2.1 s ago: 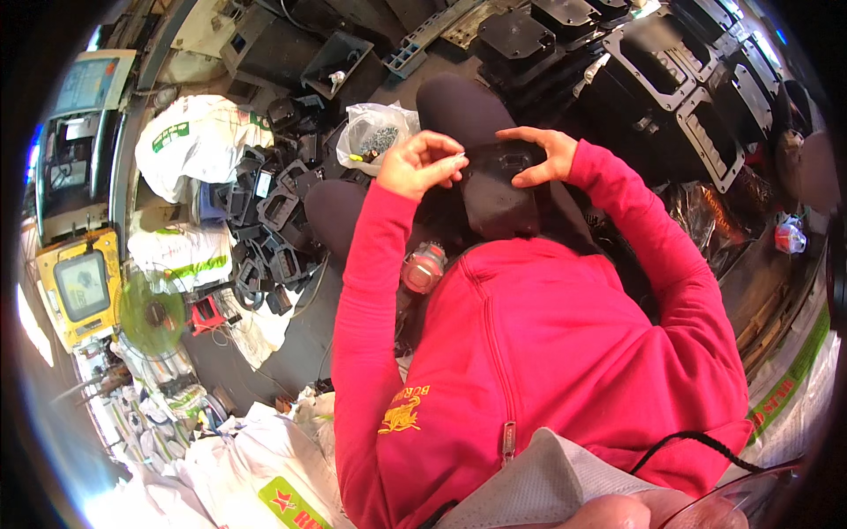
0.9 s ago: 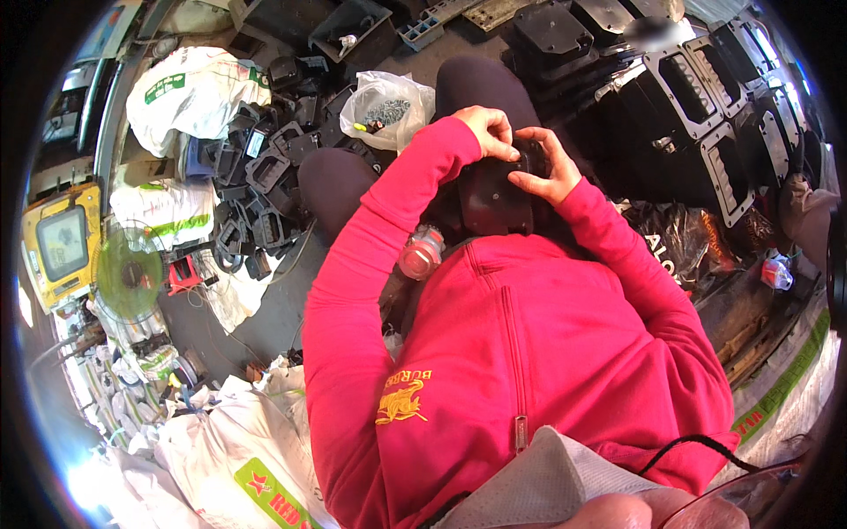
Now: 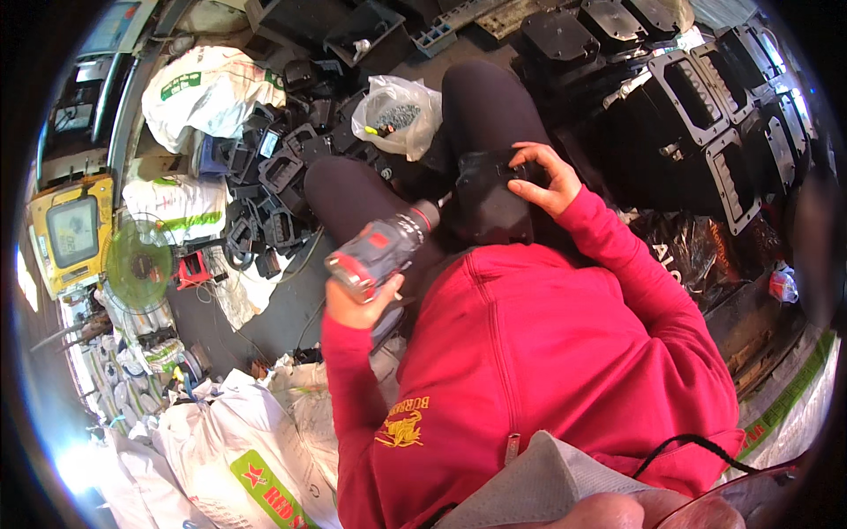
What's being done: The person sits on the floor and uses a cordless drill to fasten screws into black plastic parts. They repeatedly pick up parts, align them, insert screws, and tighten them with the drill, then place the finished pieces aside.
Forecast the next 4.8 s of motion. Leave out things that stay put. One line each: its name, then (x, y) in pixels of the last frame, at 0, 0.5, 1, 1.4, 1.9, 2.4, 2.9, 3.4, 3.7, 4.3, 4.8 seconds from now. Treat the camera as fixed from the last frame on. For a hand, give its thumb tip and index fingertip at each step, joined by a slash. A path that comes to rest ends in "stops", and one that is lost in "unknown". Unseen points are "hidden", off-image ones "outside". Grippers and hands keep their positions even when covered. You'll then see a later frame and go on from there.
grey and red cordless drill: (381, 251) (445, 239) (445, 237) (448, 230) (462, 222) (470, 222) (479, 209) (350, 150) (386, 133) (326, 178) (341, 250)
black plastic handle housing: (495, 198) (499, 172) (499, 167) (496, 164) (497, 162) (492, 161) (493, 175) (495, 191) (492, 186) (487, 218) (487, 218)
left hand: (401, 287)/(382, 239) (448, 264)/(444, 191) (456, 281)/(443, 192) (453, 268)/(445, 188) (468, 260)/(468, 170) (476, 268)/(477, 180) (477, 238)/(472, 167) (373, 141)/(373, 142) (412, 128)/(408, 137) (343, 186)/(354, 177) (367, 286)/(365, 241)
right hand: (515, 188)/(517, 166) (514, 191)/(518, 167) (513, 191)/(514, 167) (515, 191)/(516, 167) (514, 193)/(513, 167) (514, 199)/(507, 167) (518, 187)/(505, 160) (530, 180)/(498, 129) (532, 187)/(522, 131) (485, 96)/(468, 78) (474, 146)/(459, 136)

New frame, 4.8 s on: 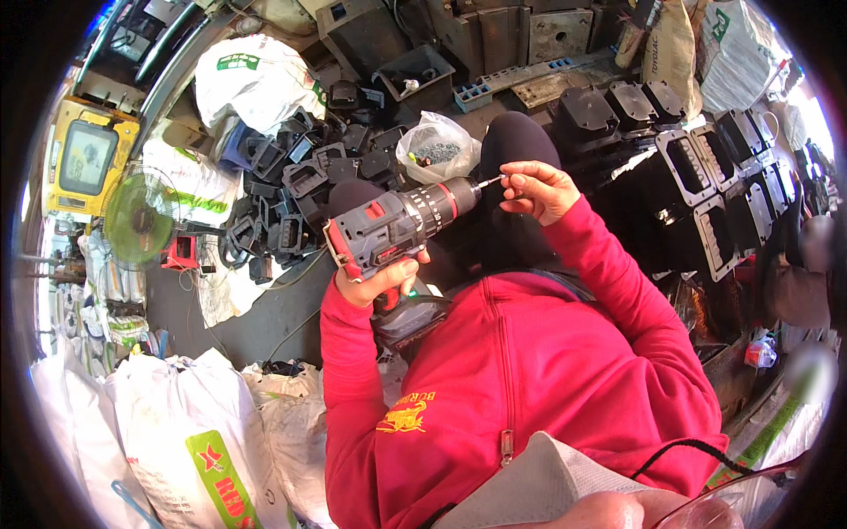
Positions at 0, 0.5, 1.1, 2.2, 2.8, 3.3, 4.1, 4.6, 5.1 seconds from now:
grey and red cordless drill: (394, 230) (409, 237) (417, 249) (473, 251) (481, 238) (490, 237) (463, 199) (418, 169) (387, 173)
black plastic handle housing: (510, 238) (510, 238) (510, 238) (532, 232) (538, 225) (535, 223) (537, 224) (539, 207) (531, 220)
small silver screw: (500, 177) (516, 198) (521, 221) (557, 223) hidden hidden hidden hidden hidden
left hand: (411, 267)/(414, 230) (420, 277)/(424, 245) (423, 290)/(428, 257) (481, 287)/(484, 245) (481, 271)/(497, 227) (494, 263)/(502, 230) (472, 227)/(469, 194) (433, 169)/(430, 174) (403, 179)/(409, 185)
right hand: (517, 178)/(505, 167) (523, 202)/(512, 188) (531, 220)/(519, 214) (536, 244)/(543, 213) (533, 243)/(543, 218) (531, 244)/(542, 222) (546, 232)/(548, 208) (554, 207)/(558, 167) (547, 148)/(537, 128)

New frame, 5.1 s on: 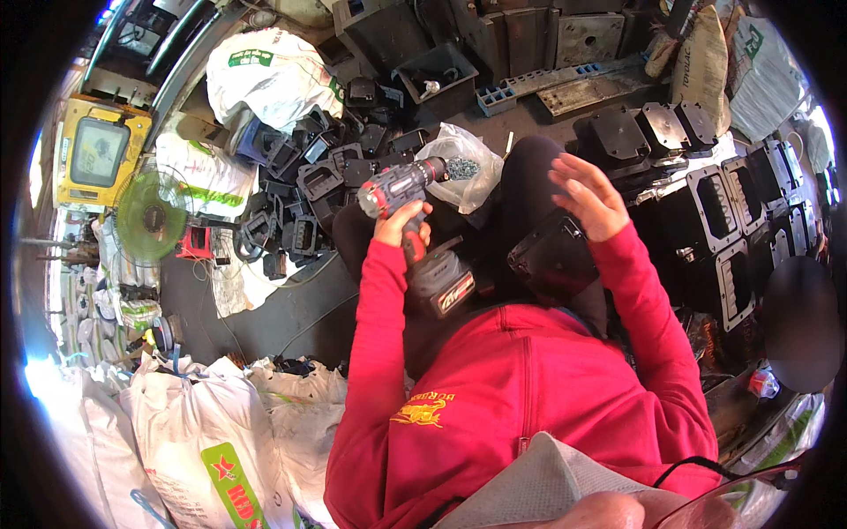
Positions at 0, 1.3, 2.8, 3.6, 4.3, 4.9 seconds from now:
grey and red cordless drill: (401, 196) (425, 260) (476, 251) (487, 251) (490, 247) (503, 253)
small silver screw: hidden (538, 214) (563, 226) (564, 231) hidden hidden
left hand: (418, 203)/(425, 208) (439, 308)/(447, 264) (480, 285)/(477, 263) (486, 286)/(495, 246) (484, 284)/(507, 234) (496, 280)/(524, 234)
right hand: (573, 184)/(564, 158) (562, 216)/(539, 205) (563, 206)/(566, 221) (554, 219)/(552, 230) (548, 222)/(548, 232) (550, 228)/(550, 240)

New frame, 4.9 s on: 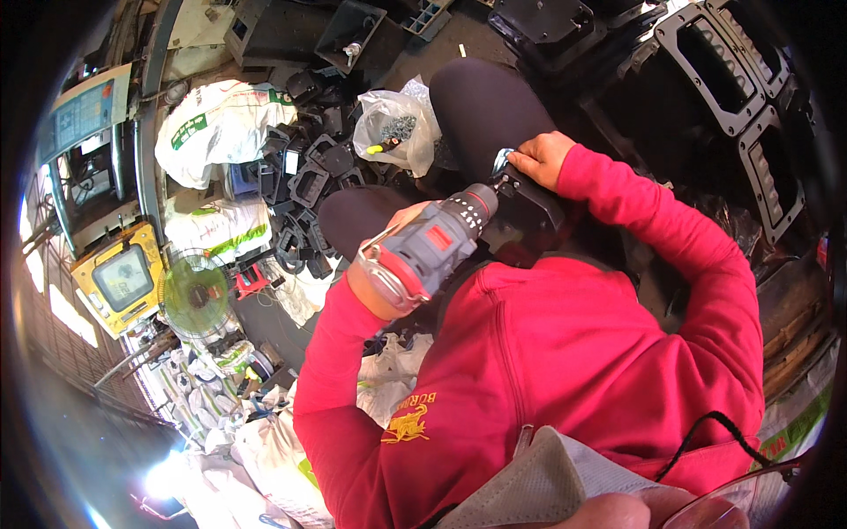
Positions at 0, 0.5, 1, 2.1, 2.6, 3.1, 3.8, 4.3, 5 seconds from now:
grey and red cordless drill: (427, 246) (428, 262) (414, 307) (392, 334) (391, 335) (395, 315) (415, 332) (411, 340) (425, 344)
black plastic handle housing: (524, 214) (533, 222) (456, 356) (456, 356) (456, 356) (503, 284) (503, 304) (521, 325) (533, 260)
small silver screw: hidden hidden (521, 205) (492, 257) (483, 260) (481, 236) (505, 254) (511, 257) (529, 265)
left hand: (435, 272)/(440, 217) (455, 299)/(431, 226) (444, 335)/(412, 271) (414, 366)/(396, 309) (416, 364)/(392, 304) (418, 342)/(394, 288) (438, 355)/(421, 297) (434, 357)/(413, 307) (446, 364)/(430, 308)
right hand: (508, 160)/(521, 167) (530, 141)/(544, 142) (551, 111)/(471, 147) (503, 254)/(488, 249) (555, 183)/(563, 128) (548, 193)/(560, 104) (590, 217)/(551, 172) (608, 153)/(559, 160) (582, 172)/(565, 178)

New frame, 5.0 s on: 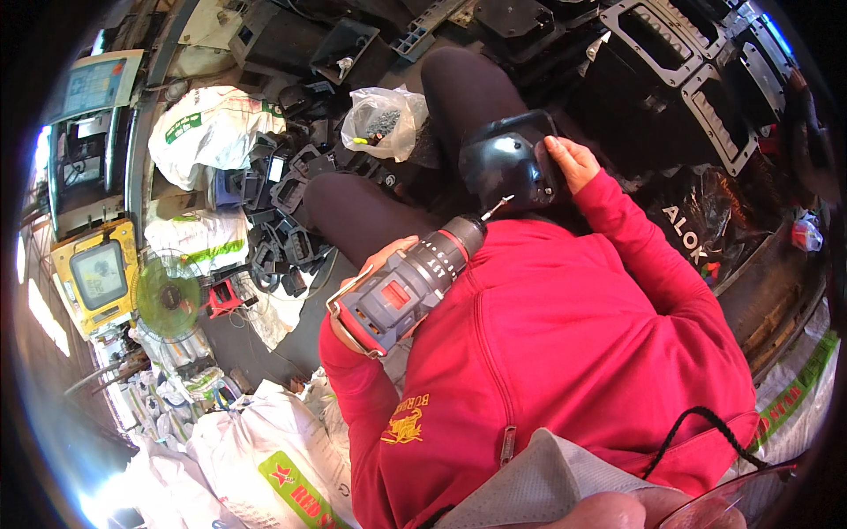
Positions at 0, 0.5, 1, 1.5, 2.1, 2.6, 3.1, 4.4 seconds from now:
grey and red cordless drill: (405, 287) (435, 264) (439, 254) (437, 257) (429, 246) (432, 250) (463, 245) (392, 280)
black plastic handle housing: (510, 164) (496, 168) (493, 165) (493, 165) (492, 167) (488, 168) (487, 166) (286, 263)
small silver screw: (507, 198) (514, 190) (513, 181) hidden hidden hidden hidden hidden
left hand: (427, 317)/(411, 242) (437, 281)/(438, 222) (445, 268)/(447, 211) (438, 269)/(444, 223) (440, 271)/(449, 228) (454, 273)/(451, 227) (466, 270)/(465, 211) (286, 263)/(291, 244)
right hand: (550, 143)/(535, 154) (517, 144)/(518, 153) (508, 144)/(513, 154) (509, 146)/(512, 164) (508, 153)/(513, 174) (510, 155)/(518, 180) (513, 150)/(518, 175) (370, 224)/(347, 208)

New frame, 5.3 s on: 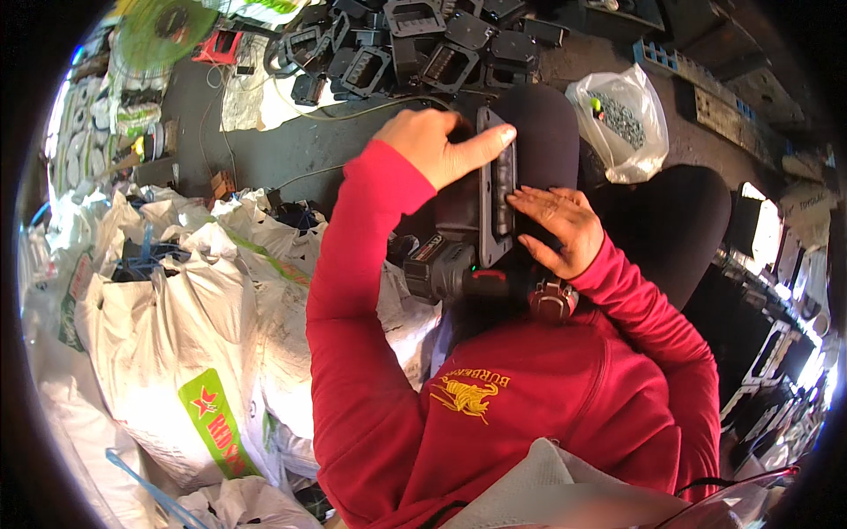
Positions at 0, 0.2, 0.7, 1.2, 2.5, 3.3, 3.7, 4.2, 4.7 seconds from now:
black plastic handle housing: (484, 188) (485, 172) (494, 185) (499, 195) (399, 16) hidden hidden hidden hidden
black plastic handle housing: hidden hidden hidden hidden hidden (747, 468) (758, 411) (775, 415) (693, 336)
left hand: (500, 137)/(459, 138) (506, 112)/(458, 127) (508, 141)/(468, 135) (515, 169)/(488, 130) (388, 36)/(369, 36) (512, 202)/(514, 148) (507, 201)/(522, 150) (568, 173)/(572, 137) (592, 107)/(589, 99)
right hand: (529, 240)/(517, 200) (526, 242)/(515, 202) (525, 240)/(516, 211) (528, 241)/(518, 217) (583, 199)/(580, 193) (751, 394)/(762, 393) (757, 399)/(779, 412) (765, 422)/(785, 434) (654, 326)/(683, 281)

